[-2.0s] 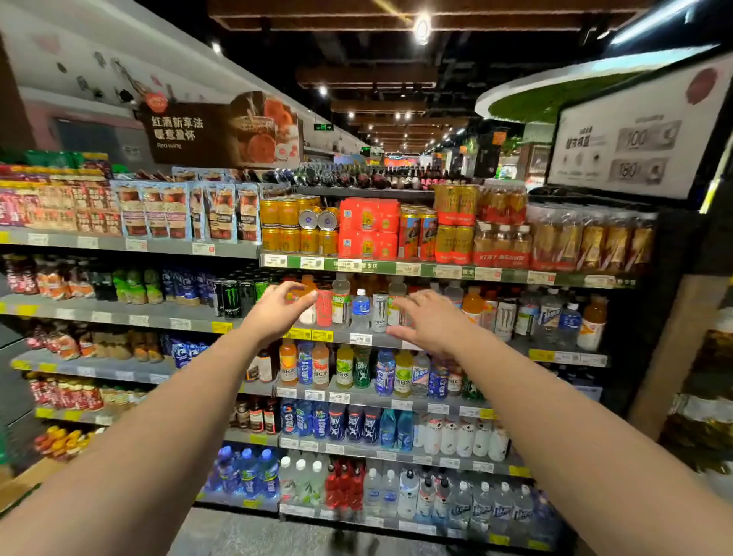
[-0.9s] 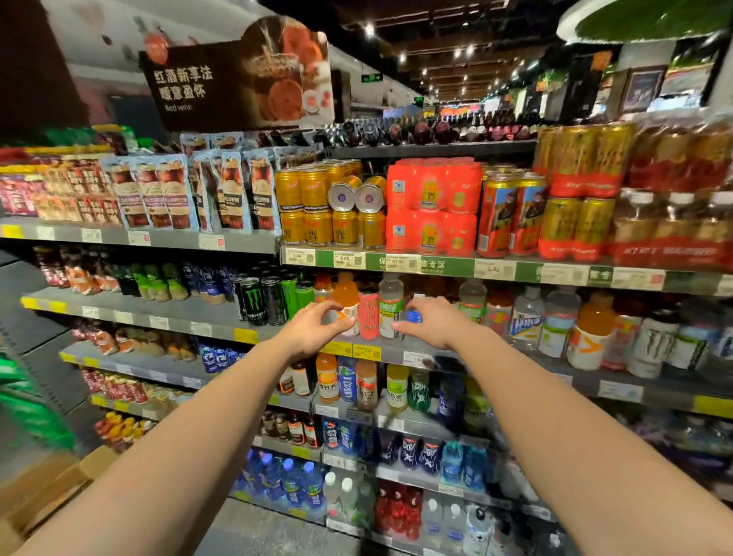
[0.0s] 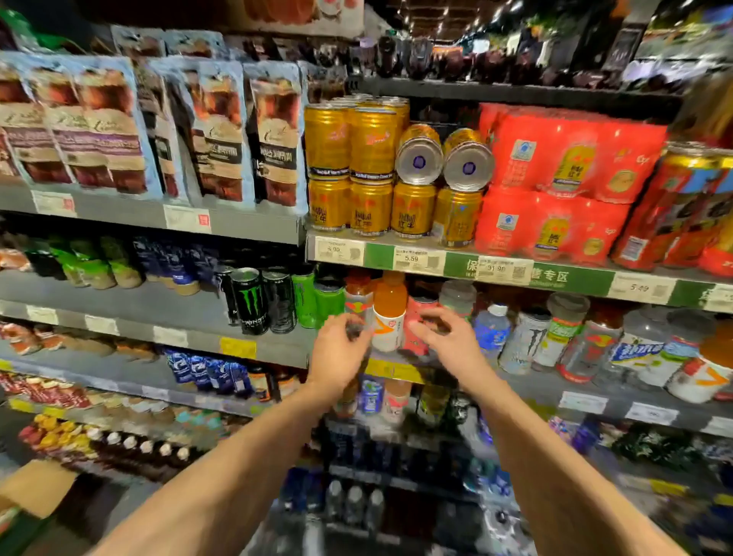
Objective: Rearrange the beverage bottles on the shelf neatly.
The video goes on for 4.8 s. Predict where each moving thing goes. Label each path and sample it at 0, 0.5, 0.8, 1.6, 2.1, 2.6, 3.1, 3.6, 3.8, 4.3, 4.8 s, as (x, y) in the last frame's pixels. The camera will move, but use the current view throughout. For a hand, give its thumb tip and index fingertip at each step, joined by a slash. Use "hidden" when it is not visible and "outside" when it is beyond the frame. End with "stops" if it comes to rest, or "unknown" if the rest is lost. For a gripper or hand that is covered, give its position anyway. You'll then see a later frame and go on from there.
red-capped sports drink bottle with grey label: (359, 299) (358, 298) (363, 300) (362, 318) (355, 331) (488, 367) (476, 374) (494, 351) (510, 344) (532, 334) (530, 338)
white Monster can: (523, 342) (523, 342) (523, 342) (523, 342) (523, 342) (523, 342) (528, 339) (551, 343) (589, 356) (605, 364) (592, 378)
left hand: (369, 327)/(361, 325) (367, 302)/(346, 278) (370, 301)/(351, 296) (377, 329)/(360, 309) (382, 328)/(351, 331) (522, 368)/(495, 368) (511, 378)/(483, 370) (529, 359)/(491, 338) (545, 353)/(515, 332) (563, 341)/(533, 319) (557, 356)/(541, 325)
right hand: (410, 328)/(414, 320) (394, 324)/(403, 317) (387, 322)/(394, 321) (406, 338)/(408, 340) (488, 335)/(491, 340) (554, 350)/(564, 346) (534, 342)/(552, 339) (547, 346)/(563, 325) (579, 354)/(613, 333) (604, 369)/(640, 346) (587, 377)/(614, 346)

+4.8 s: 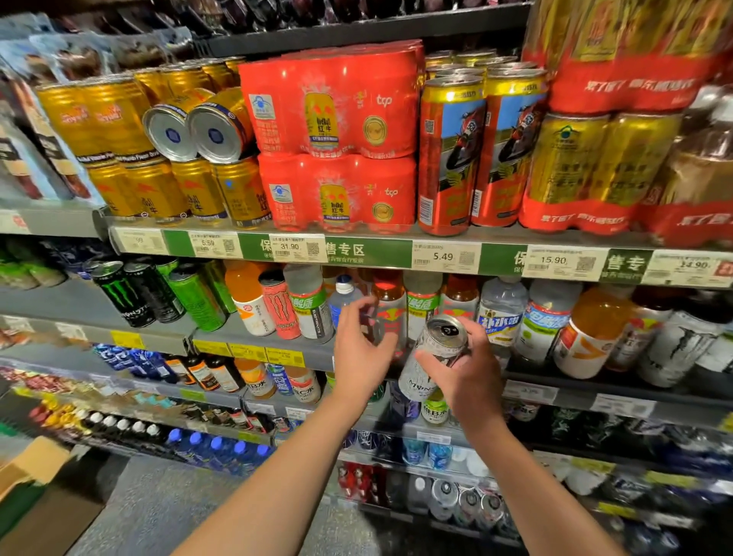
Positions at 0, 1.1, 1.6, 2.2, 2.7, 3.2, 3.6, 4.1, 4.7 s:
white Monster can: (432, 358) (201, 299) (208, 295) (215, 295) (226, 296) (223, 297) stops
orange drink bottle with white cap: (249, 298) (249, 298) (246, 295) (249, 299) (252, 313) (286, 331) (291, 338) (398, 374) (732, 494)
left hand: (390, 336)/(376, 303) (211, 312)/(186, 308) (214, 305)/(191, 296) (216, 305)/(199, 293) (228, 305)/(214, 294) (226, 313)/(210, 293) (238, 318)/(217, 306) (363, 363)/(351, 343) (655, 418)/(666, 398)
right hand: (410, 359)/(450, 322) (219, 303)/(225, 297) (205, 279)/(245, 288) (216, 297)/(230, 288) (214, 320)/(231, 287) (252, 336)/(276, 303) (256, 343)/(281, 315) (369, 377)/(400, 351) outside

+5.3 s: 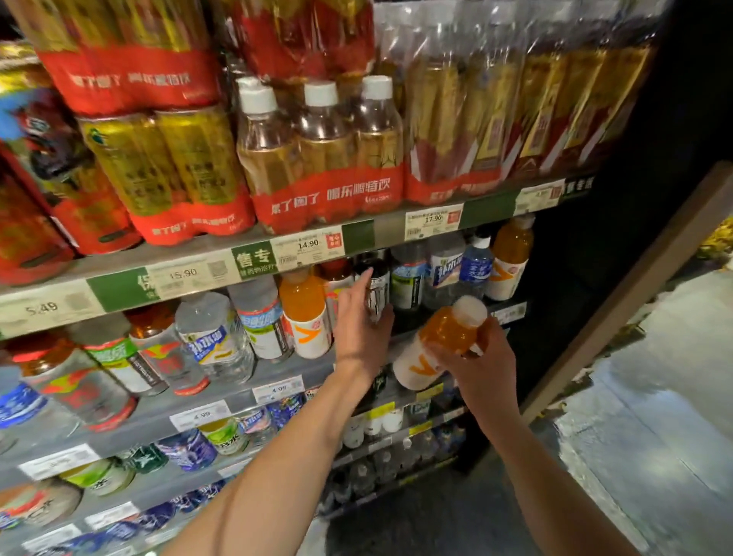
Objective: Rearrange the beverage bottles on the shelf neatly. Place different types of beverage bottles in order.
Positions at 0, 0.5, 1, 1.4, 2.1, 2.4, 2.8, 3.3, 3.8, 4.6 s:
orange drink bottle with white cap: (439, 344) (435, 316) (435, 298) (398, 289) (377, 295) stops
white Monster can: (376, 289) (373, 292) (370, 305) (344, 329) (303, 365) (225, 404) outside outside outside outside
left hand: (386, 308)/(370, 271) (396, 301)/(371, 292) (404, 301)/(372, 279) (369, 322)/(336, 310) (324, 356)/(282, 353) (238, 397)/(189, 399) outside outside outside outside
right hand: (427, 347)/(459, 317) (425, 320)/(447, 286) (428, 312)/(449, 273) (391, 296)/(401, 265) (368, 305)/(392, 263) (290, 341)/(299, 301) (42, 451)/(76, 399) outside outside outside

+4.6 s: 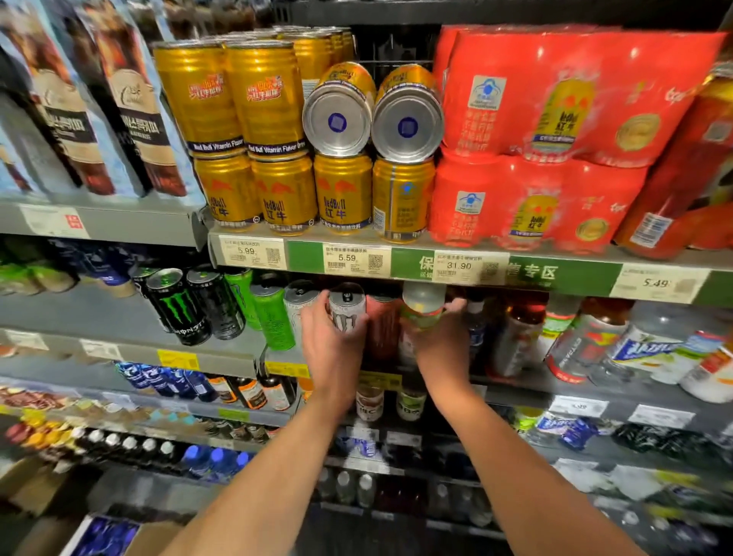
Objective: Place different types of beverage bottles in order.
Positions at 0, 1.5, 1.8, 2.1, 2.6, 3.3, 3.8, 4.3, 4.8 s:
clear bottle with green and white label: (423, 310) outside outside outside outside outside outside outside outside
orange drink bottle with white cap: outside outside outside outside outside outside (703, 393) (721, 396) (564, 389)
left hand: (365, 315)/(328, 292) (711, 411)/(679, 390) outside outside outside outside/(730, 351) outside/(680, 365) outside/(702, 369) (592, 389)/(553, 374)
right hand: (400, 312)/(437, 304) outside outside outside outside outside outside outside (637, 389)/(656, 363)

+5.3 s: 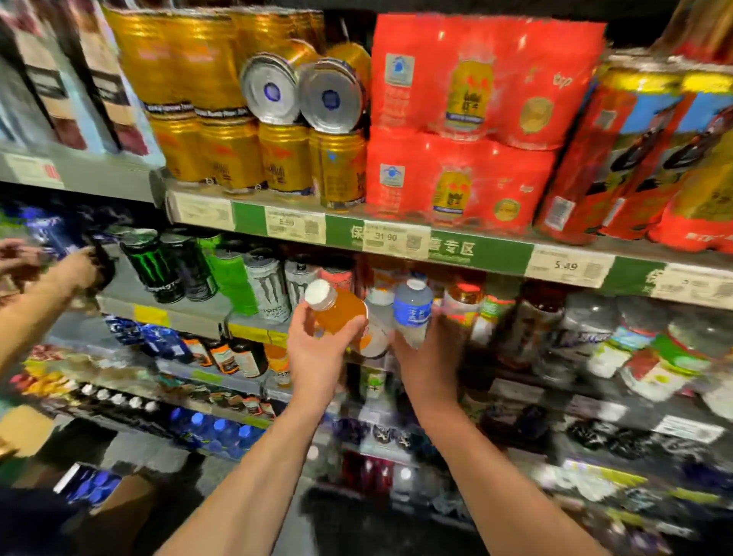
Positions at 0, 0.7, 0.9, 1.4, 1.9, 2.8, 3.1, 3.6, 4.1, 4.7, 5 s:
orange drink bottle with white cap: (345, 318) (332, 310) (332, 310) (372, 298) (369, 298) stops
blue-labelled Pocari Sweat bottle: (412, 310) (408, 304) (401, 306) (441, 328) (437, 341) (430, 348) (466, 360) outside outside outside outside
left hand: (362, 318)/(323, 296) (338, 318)/(319, 285) (339, 319)/(314, 287) (389, 300)/(353, 275) (388, 299)/(354, 270) (383, 309)/(357, 276) (392, 321)/(360, 298) (668, 442)/(657, 411) outside outside outside
right hand: (392, 331)/(412, 314) (385, 310)/(435, 296) (376, 312)/(417, 288) (412, 339)/(457, 308) (411, 358)/(447, 317) (404, 357)/(446, 328) (436, 369)/(482, 343) (723, 477)/outside outside outside outside

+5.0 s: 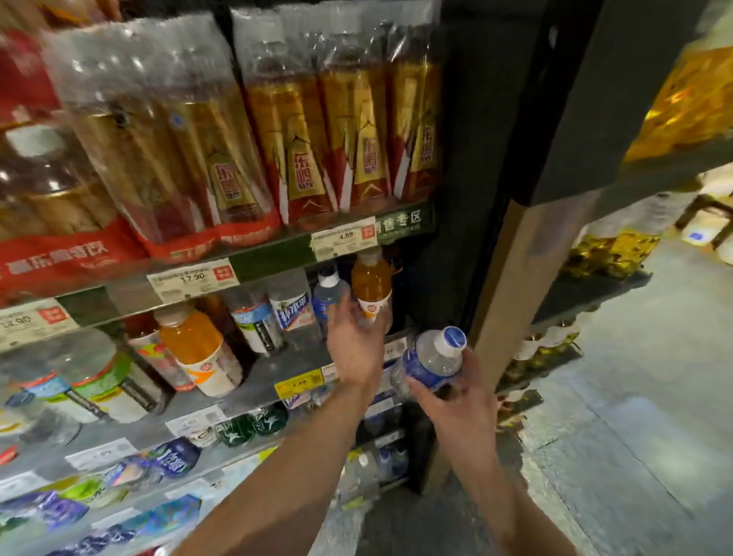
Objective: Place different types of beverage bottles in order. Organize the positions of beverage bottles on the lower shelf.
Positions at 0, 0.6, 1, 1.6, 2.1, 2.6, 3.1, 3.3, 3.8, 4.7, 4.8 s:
blue-labelled Pocari Sweat bottle: (428, 362) (457, 363) (462, 374) (466, 376) (401, 324) (379, 295) (378, 297) (376, 302) hidden hidden hidden
orange drink bottle with white cap: (371, 287) (379, 280) (387, 275) (384, 285) (324, 336) (310, 343) (303, 374) (263, 400) outside outside outside
left hand: (384, 304)/(353, 285) (404, 289)/(361, 281) (409, 300)/(370, 276) (416, 313)/(383, 288) (353, 370)/(324, 343) (339, 378)/(308, 347) (341, 403)/(299, 378) (304, 427)/(259, 405) outside outside outside
right hand: (405, 383)/(444, 344) (435, 391)/(461, 343) (443, 405)/(466, 354) (446, 407)/(472, 357) (383, 346)/(412, 306) (364, 307)/(390, 275) (361, 323)/(391, 278) (311, 367)/(325, 332) (47, 492)/(65, 462) outside outside

